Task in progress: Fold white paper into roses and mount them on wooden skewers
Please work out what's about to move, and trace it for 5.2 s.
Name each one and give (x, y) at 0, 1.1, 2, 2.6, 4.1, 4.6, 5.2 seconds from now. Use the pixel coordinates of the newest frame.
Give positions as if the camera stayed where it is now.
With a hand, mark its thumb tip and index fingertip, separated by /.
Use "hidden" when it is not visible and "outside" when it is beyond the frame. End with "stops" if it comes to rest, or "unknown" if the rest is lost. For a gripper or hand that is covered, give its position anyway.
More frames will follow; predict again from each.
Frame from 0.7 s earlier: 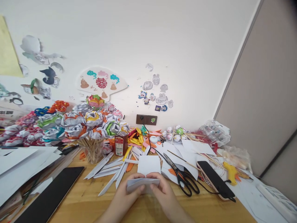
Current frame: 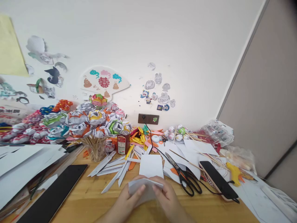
white paper sheet: (146, 188) (149, 187) (149, 190) (151, 186) (146, 177) (153, 196) (149, 203)
left hand: (146, 183)/(149, 182) (146, 189)/(149, 190) unknown
right hand: (153, 184)/(146, 181) (149, 183)/(145, 182) (155, 178)/(150, 175) (156, 177)/(151, 172) (155, 182)/(152, 188) (161, 182)/(158, 173) (158, 186)/(164, 188)

